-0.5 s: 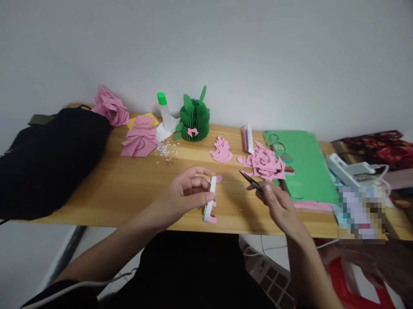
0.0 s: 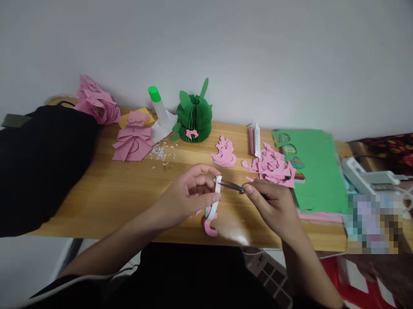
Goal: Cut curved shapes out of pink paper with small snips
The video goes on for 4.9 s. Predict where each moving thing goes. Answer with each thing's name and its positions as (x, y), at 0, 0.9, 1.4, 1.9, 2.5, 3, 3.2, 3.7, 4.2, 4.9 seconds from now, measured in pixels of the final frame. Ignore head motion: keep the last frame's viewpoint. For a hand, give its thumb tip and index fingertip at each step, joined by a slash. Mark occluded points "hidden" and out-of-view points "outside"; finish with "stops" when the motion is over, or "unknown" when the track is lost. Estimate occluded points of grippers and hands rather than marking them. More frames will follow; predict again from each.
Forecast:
roll of white double-sided tape: (214, 197) (215, 200) (214, 207) (168, 194) (131, 183) stops
small blue-handled snips: (233, 186) (235, 188) (236, 192) (240, 199) (236, 213) (249, 202) (251, 200) (257, 204) stops
small piece of white tape: hidden (220, 181) (221, 186) (228, 191) (216, 204) (216, 206) (217, 208) (218, 213) (219, 201) (214, 202)
left hand: (222, 196)/(218, 178) (222, 199)/(221, 183) (223, 206)/(222, 188) (173, 203)/(172, 180) (214, 212)/(216, 207) (214, 210)/(215, 211) (207, 205)/(208, 208) (216, 220)/(217, 219) (211, 214)/(213, 209) (211, 213)/(213, 205)
right hand: (243, 185)/(239, 197) (244, 185)/(243, 200) (245, 190)/(244, 206) (247, 200)/(245, 207) (240, 221)/(241, 214) (247, 206)/(248, 202) (250, 200)/(254, 198) (219, 214)/(219, 217) (223, 202)/(222, 205) (218, 198)/(215, 200)

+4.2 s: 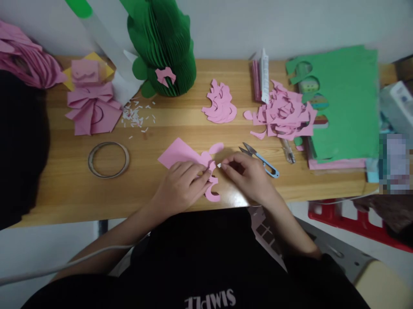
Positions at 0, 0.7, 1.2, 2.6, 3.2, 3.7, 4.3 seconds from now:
stack of wavy pink paper cutouts: (211, 181) (211, 181) (211, 181) (211, 181) (211, 181) (210, 180) (221, 180)
pink paper sheet with cut-out notches: (179, 155) (179, 155) (179, 155) (179, 155) (171, 159) stops
left hand: (210, 180)/(212, 174) (210, 179)/(211, 170) (209, 178)/(210, 171) (210, 177)/(212, 170) (170, 173)/(176, 168) (213, 177)/(209, 167) (215, 170)/(217, 171)
right hand: (223, 165)/(222, 168) (217, 162)/(214, 165) (217, 163)/(213, 163) (216, 158)/(215, 159) (228, 150)/(221, 138) (218, 168)/(206, 162) (228, 169)/(228, 152)

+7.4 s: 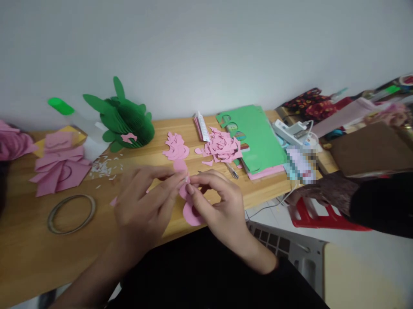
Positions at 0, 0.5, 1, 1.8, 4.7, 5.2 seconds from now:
stack of wavy pink paper cutouts: (187, 193) (152, 155) (135, 131) (130, 128) (131, 126) (140, 136)
small piece of white tape: (187, 179) (151, 135) (136, 118) (135, 113) (137, 115) (144, 115)
left hand: (176, 180)/(190, 176) (139, 141)/(152, 132) (127, 122)/(125, 106) (129, 116)/(131, 107) (134, 117)/(135, 109) (140, 119)/(141, 120)
right hand: (191, 188)/(185, 186) (163, 147)/(144, 142) (152, 136)/(128, 119) (150, 134)/(117, 107) unknown

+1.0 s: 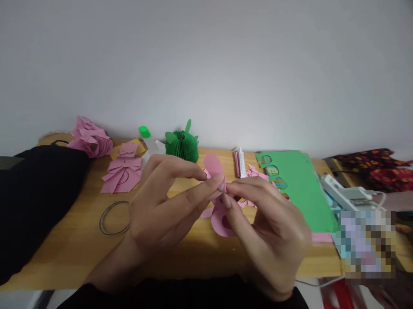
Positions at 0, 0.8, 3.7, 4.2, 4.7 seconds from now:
left hand: (211, 185)/(222, 182) (215, 183)/(223, 181) (218, 183)/(224, 180) (221, 185)/(224, 189) (216, 183)/(222, 190)

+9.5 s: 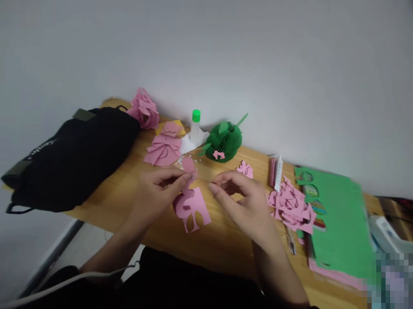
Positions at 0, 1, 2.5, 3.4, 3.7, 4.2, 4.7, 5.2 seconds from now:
stack of wavy pink paper cutouts: (185, 191) (163, 198) (219, 219) (223, 218) (233, 220) (239, 227) (237, 232) (237, 238)
small oval pink paper piece: hidden hidden (232, 211) (247, 214) (265, 213) (263, 210) (258, 213) (257, 214)
left hand: (191, 177)/(192, 181) (170, 184)/(167, 186) (230, 210)/(226, 212) (233, 207)/(229, 209) (246, 208)/(241, 209) (252, 215)/(248, 217) (246, 224)/(253, 225) (248, 229)/(254, 232)
right hand: (213, 186)/(214, 185) (201, 170)/(192, 169) (231, 214)/(230, 211) (245, 213)/(244, 216) (265, 215)/(261, 214) (263, 211)/(260, 205) (258, 219)/(260, 210) (255, 219)/(260, 211)

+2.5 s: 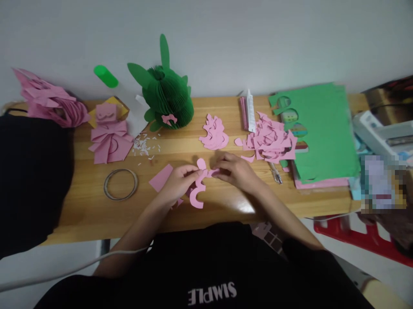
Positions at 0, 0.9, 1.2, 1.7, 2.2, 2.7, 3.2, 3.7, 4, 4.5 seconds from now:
stack of wavy pink paper cutouts: (199, 185) (200, 183) (203, 183) (207, 188) (207, 194) (207, 199) stops
small oval pink paper piece: (214, 172) (225, 169) (232, 162) (223, 161) (216, 167) (214, 169) stops
left hand: (206, 172)/(205, 175) (207, 169)/(206, 171) (213, 165)/(211, 168) (216, 171)/(217, 174) (215, 182)/(221, 180) (217, 186)/(222, 186) stops
right hand: (214, 174)/(212, 172) (222, 169)/(222, 171) (231, 164)/(228, 165) (222, 162)/(219, 157) (215, 174)/(219, 163) (212, 175)/(217, 164) (209, 174)/(216, 166) (210, 174)/(215, 165) (210, 174)/(215, 166) (206, 176)/(216, 165)

